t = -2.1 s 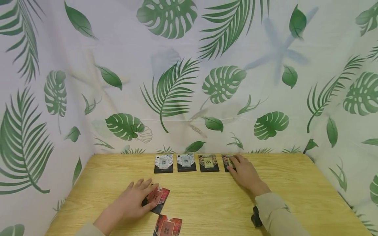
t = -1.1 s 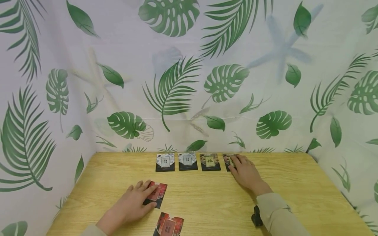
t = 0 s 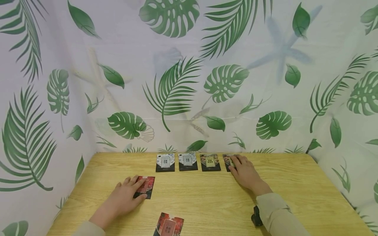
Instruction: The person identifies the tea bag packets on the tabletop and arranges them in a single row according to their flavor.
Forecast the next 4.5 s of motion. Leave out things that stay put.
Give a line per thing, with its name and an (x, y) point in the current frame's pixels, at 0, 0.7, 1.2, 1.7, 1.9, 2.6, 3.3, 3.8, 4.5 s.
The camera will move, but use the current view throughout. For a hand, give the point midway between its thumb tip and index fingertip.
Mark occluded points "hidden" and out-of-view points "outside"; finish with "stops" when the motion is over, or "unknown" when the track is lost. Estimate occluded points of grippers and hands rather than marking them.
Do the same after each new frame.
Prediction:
red and black tea bag packet: (144, 187) (140, 178) (141, 174) (142, 172) (143, 171) (144, 168) (144, 166) (145, 165) hidden
left hand: (157, 181) (153, 172) (153, 169) (154, 166) (155, 165) (156, 163) stops

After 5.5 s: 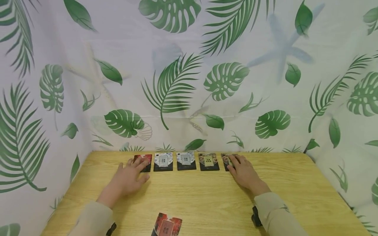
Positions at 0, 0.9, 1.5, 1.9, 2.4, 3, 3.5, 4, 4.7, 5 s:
red and black tea bag packet: (166, 229) (166, 229) (166, 230) (165, 228) (163, 225) (159, 222) (153, 217) (141, 208) (128, 200) (122, 196)
left hand: (158, 163) (173, 199) (186, 222) (184, 220) (181, 217) (175, 211) (168, 207) (158, 199) (145, 191) (140, 189)

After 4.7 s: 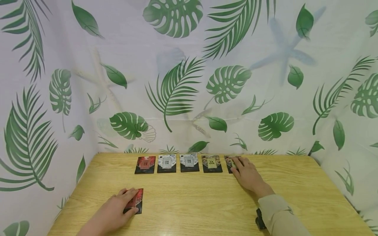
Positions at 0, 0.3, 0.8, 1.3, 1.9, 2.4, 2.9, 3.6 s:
red and black tea bag packet: (132, 201) (126, 197) (122, 193) (120, 189) (120, 185) (120, 179) (121, 173) (123, 168)
left hand: (149, 193) (143, 190) (140, 186) (138, 183) (137, 179) (137, 173) (137, 168) (138, 164)

